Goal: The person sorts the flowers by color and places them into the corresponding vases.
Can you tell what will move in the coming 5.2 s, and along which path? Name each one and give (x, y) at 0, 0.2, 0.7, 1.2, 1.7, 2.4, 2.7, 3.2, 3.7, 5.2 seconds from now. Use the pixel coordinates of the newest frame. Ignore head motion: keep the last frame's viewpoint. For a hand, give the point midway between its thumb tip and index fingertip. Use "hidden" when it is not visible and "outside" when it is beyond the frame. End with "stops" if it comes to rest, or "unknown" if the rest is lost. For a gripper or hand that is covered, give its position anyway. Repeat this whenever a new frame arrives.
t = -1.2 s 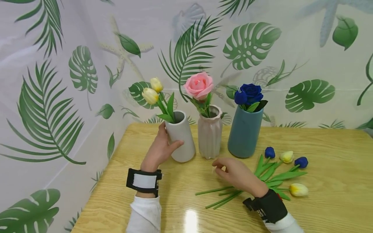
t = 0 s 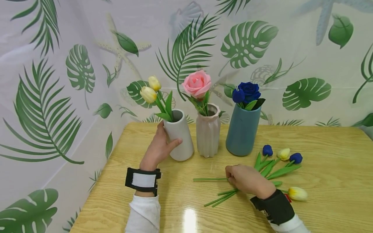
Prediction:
yellow tulip: (256, 183) (255, 179) (253, 171) (250, 164) (252, 170) (247, 167) (247, 165) (252, 163) (259, 160) (194, 110)
right hand: (230, 175) (229, 170) (227, 160) (232, 147) (235, 158) (226, 155) (227, 153) (233, 151) (236, 148) (187, 111)

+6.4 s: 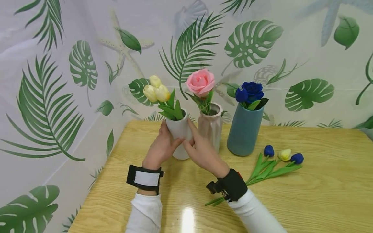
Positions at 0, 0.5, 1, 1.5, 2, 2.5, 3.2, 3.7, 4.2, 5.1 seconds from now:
blue tulip: (263, 179) (263, 179) (263, 179) (261, 176) (261, 165) (259, 168) (257, 171) (251, 169) (252, 169) (248, 167)
right hand: (192, 129) (211, 167) (226, 186) (221, 178) (217, 154) (218, 154) (221, 167) (213, 168) (217, 167) (228, 158)

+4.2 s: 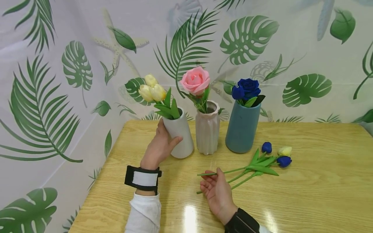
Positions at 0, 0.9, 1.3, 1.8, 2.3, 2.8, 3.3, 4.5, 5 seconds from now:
blue tulip: (249, 167) (246, 165) (244, 163) (246, 152) (266, 146) (287, 155) (295, 168) (271, 78) (271, 80)
left hand: (179, 126) (179, 126) (182, 141) (190, 154) (197, 158) (210, 148) (237, 133) (242, 120) (241, 121)
right hand: (215, 165) (226, 156) (224, 154) (229, 143) (241, 138) (260, 134) (270, 133) (266, 106) (262, 92)

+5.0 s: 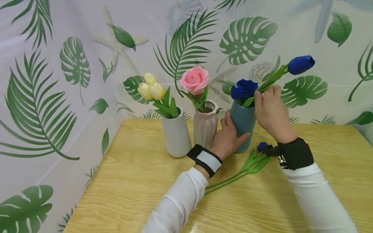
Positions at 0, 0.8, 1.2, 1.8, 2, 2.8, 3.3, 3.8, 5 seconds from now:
blue tulip: (269, 81) (250, 99) stops
yellow tulip: (251, 171) (251, 171) (251, 171) (251, 171) (256, 169) (249, 165) (239, 151) (245, 152) (244, 151)
left hand: (239, 121) (238, 123) (234, 142) (212, 145) (211, 144) (207, 142) (203, 140) (201, 140) (189, 139)
right hand: (260, 93) (259, 108) (252, 120) unknown

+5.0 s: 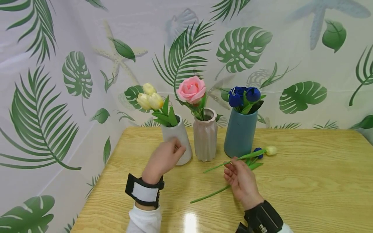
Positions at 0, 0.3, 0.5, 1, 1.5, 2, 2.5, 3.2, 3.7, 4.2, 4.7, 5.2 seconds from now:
yellow tulip: (244, 157) (244, 162) (241, 169) (240, 167) (228, 164) (219, 138) (165, 111) stops
blue tulip: (249, 166) (249, 166) (249, 166) (249, 166) (249, 166) (249, 166) (249, 166) (249, 166) (249, 166) (239, 173) (235, 176) (229, 172)
left hand: (188, 146) (175, 140) (171, 131) (179, 134) stops
right hand: (234, 155) (228, 156) (224, 158) (216, 151) (202, 137) (194, 127) (183, 124) (187, 139) (211, 182) (217, 188) (213, 191) (210, 177)

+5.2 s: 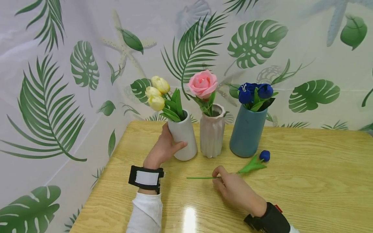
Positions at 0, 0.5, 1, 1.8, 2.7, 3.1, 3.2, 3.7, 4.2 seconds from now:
blue tulip: (241, 171) (240, 156) (246, 160) (256, 163) (277, 163) (274, 158) (275, 157) (308, 164) (332, 149)
left hand: (185, 130) (185, 130) (185, 130) (220, 154) (244, 132) stops
right hand: (215, 174) (222, 161) (228, 161) (239, 162) (245, 163) (249, 158) (251, 157) (265, 150) (284, 120)

